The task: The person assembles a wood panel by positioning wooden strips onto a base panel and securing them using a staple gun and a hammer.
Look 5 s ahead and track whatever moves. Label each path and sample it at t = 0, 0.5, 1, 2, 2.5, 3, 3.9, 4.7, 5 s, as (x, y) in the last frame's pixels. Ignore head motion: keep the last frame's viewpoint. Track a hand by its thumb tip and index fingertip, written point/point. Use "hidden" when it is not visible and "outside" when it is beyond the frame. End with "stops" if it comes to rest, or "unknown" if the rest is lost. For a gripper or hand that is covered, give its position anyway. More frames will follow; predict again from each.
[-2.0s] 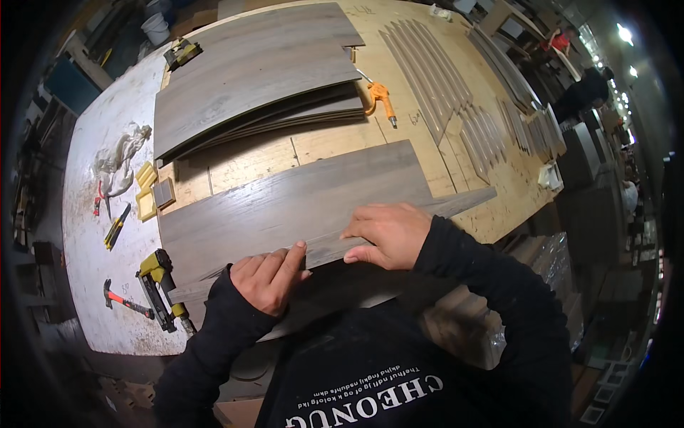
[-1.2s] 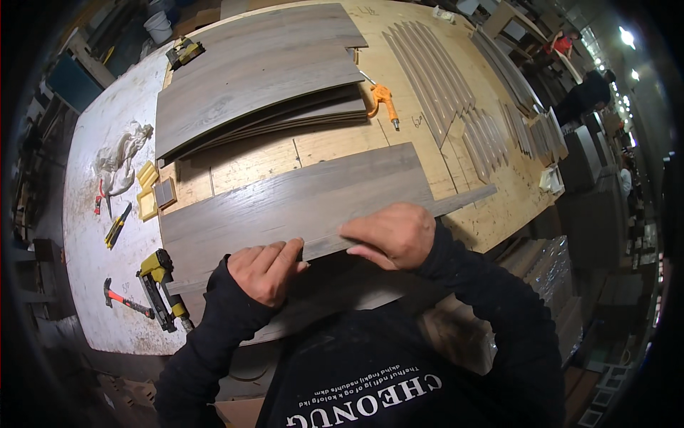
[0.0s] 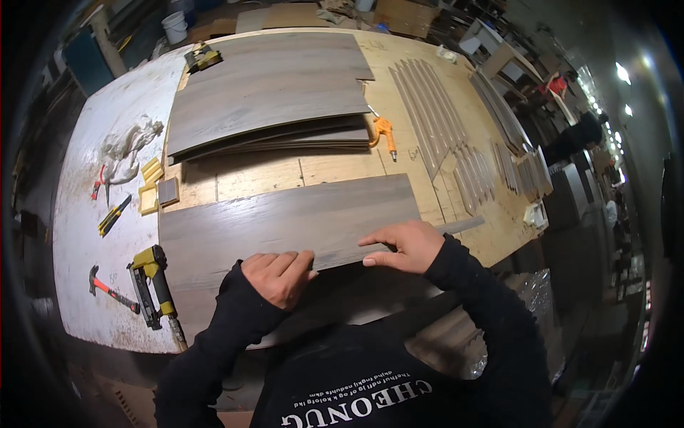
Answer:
grey wood-grain framed door panel: (337, 264) (340, 263) (341, 262) (344, 259) (304, 245) (307, 268) (319, 268) (314, 226) (328, 234)
yellow and black pneumatic staple gun: (151, 280) (151, 280) (151, 280) (151, 280) (152, 277) (244, 238) (266, 230) (158, 294) (175, 314)
left hand: (304, 275)/(306, 256) (307, 271)/(304, 256) (302, 270)/(305, 251) (322, 269)/(328, 253) (168, 289)/(146, 272) (248, 259)/(250, 244) (274, 243)/(268, 236) (175, 300)/(163, 296) (189, 323)/(178, 321)
right hand: (370, 263)/(368, 241) (367, 261)/(366, 244) (370, 260)/(368, 242) (372, 253)/(376, 236) (347, 210)/(350, 207) (325, 229)/(329, 235) (317, 227)/(319, 231) (346, 207)/(352, 200) (350, 233)/(361, 217)

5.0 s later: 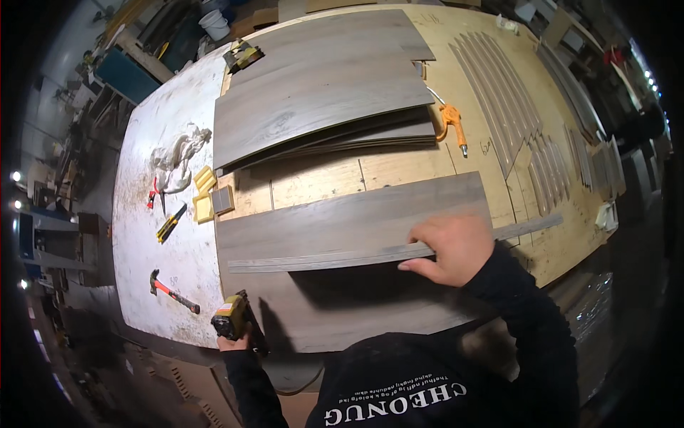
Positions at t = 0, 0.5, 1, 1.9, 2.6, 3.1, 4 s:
grey wood-grain framed door panel: (385, 261) (373, 274) (380, 276) (392, 271) (398, 274) (397, 273) (385, 267)
yellow and black pneumatic staple gun: (234, 316) (271, 318) (271, 320) (234, 279) (234, 286) stops
left hand: (247, 325)/(237, 321) (274, 338)/(267, 329) (278, 337)/(268, 324) (245, 292)/(224, 277) (318, 334)/(315, 301) (321, 328)/(309, 299) (302, 305)/(287, 286)
right hand: (409, 262)/(422, 241) (349, 277)/(324, 271) (324, 295)/(341, 265) (346, 297)/(353, 290) (348, 333)/(356, 303) (345, 330)/(358, 300) (340, 303)/(336, 279)

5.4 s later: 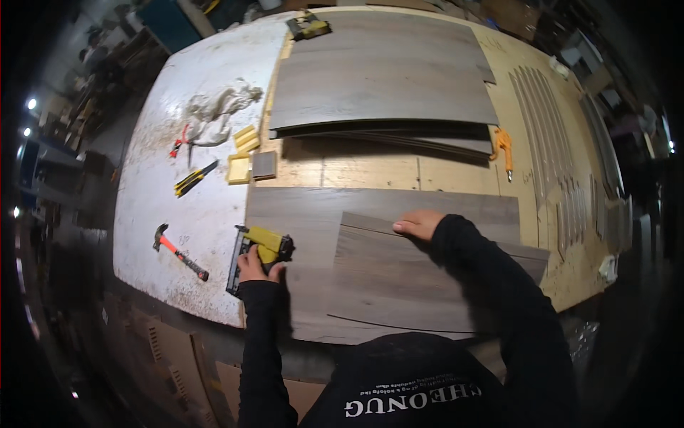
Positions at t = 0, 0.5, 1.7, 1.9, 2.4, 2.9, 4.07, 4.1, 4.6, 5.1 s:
grey wood-grain framed door panel: (427, 278) (424, 301) (430, 283) (442, 289) (439, 289) (439, 283) (452, 290) (454, 291) (461, 292) (458, 285)
yellow and black pneumatic staple gun: (258, 253) (264, 250) (334, 251) (291, 254) (261, 232) hidden (271, 237) stops
left hand: (276, 265)/(253, 246) (259, 273)/(257, 257) (325, 267)/(323, 250) (290, 273)/(278, 256) (262, 246)/(253, 233) (400, 255)/(400, 213) (458, 330)/(458, 306) (469, 330)/(469, 306) (479, 328)/(474, 301) (477, 321)/(473, 297)
right hand: (397, 222)/(404, 226) (388, 243)/(389, 247) (377, 249)/(376, 234) (473, 243)/(480, 230) (488, 264)/(492, 259) (489, 281)/(501, 269) (508, 320)/(510, 301) (509, 321)/(511, 301) (501, 324)/(509, 301) (501, 319)/(509, 296)

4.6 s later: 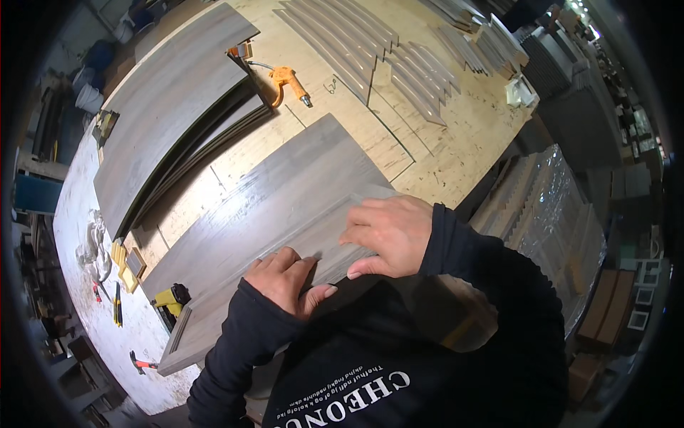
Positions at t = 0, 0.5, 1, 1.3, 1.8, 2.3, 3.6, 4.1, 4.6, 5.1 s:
grey wood-grain framed door panel: (297, 262) (288, 258) (302, 248) (277, 254) (273, 265) (275, 298) (278, 310) (250, 309) (254, 283) (284, 251)
claw hammer with orange and black handle: (143, 364) (143, 364) (143, 364) (143, 364) (143, 364) (143, 364) (143, 364) (143, 364) (148, 360) (191, 329)
left hand: (331, 291)/(310, 265) (325, 285)/(303, 262) (304, 253)/(291, 228) (251, 253)/(230, 230) (243, 268)/(222, 252) (313, 305)/(296, 284) (339, 307)/(333, 305) (247, 303)/(229, 298) (171, 302)/(163, 301) (166, 237)/(158, 232)
right hand: (356, 271)/(355, 237) (351, 266)/(348, 233) (338, 212)/(332, 200) (371, 153)/(368, 153) (379, 186)/(357, 181) (374, 289)/(364, 263) (378, 306)/(379, 280) (407, 246)/(404, 233) (394, 236)/(399, 208) (391, 231)/(372, 216)

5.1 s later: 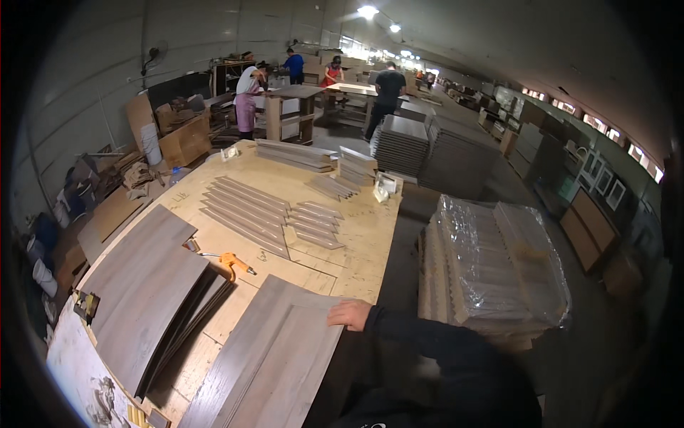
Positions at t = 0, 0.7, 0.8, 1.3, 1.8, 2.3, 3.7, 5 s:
grey wood-grain framed door panel: (283, 369) (283, 378) (287, 373) (290, 367) (293, 364) (292, 369) (291, 372) (301, 358)
claw hammer with orange and black handle: outside (303, 350) (302, 348) (308, 347) (297, 350) (284, 347) (298, 350) (312, 301)
left hand: (179, 400)/(170, 398) (306, 357)/(299, 353) (307, 355)/(298, 352) (311, 355)/(301, 350) (303, 360)/(295, 356) (289, 355)/(280, 351) (305, 357)/(297, 355) (305, 308)/(305, 297)
right hand: (348, 325)/(329, 322) (345, 330)/(332, 322) (345, 331)/(333, 322) (346, 329)/(335, 322) (346, 329)/(335, 321) (347, 330)/(337, 323) (336, 318)/(331, 304) (332, 328)/(343, 316)

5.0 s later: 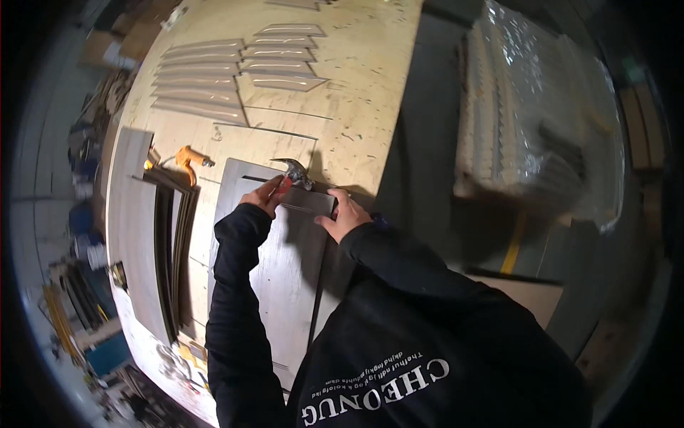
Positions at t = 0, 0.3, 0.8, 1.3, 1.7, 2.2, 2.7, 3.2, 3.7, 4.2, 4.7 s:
grey wood-grain framed door panel: (283, 273) (277, 285) (274, 279) (271, 276) (276, 281) (302, 288) (297, 304) (296, 301) (294, 297) (296, 300) (300, 294)
claw hammer with orange and black handle: (284, 185) (280, 180) (289, 168) (219, 302) (239, 410) (255, 330) (306, 284) (295, 272) (277, 300) (282, 316) (282, 316)
left hand: (279, 194)/(278, 176) (270, 181)/(271, 163) (285, 169)/(285, 155) (223, 302)/(218, 295) (241, 406)/(233, 409) (264, 331)/(259, 324) (311, 290)/(306, 281) (302, 276)/(295, 267) (284, 302)/(278, 296) (340, 290)/(324, 272) (358, 286)/(342, 259)
right hand: (319, 218)/(334, 193) (314, 215)/(333, 200) (314, 212)/(332, 189) (320, 211)/(332, 189) (317, 205)/(333, 182) (363, 241)/(383, 221) (359, 253)/(378, 236) (357, 254)/(369, 232) (364, 244)/(375, 230) (371, 241)/(369, 229) (367, 261)/(369, 248)

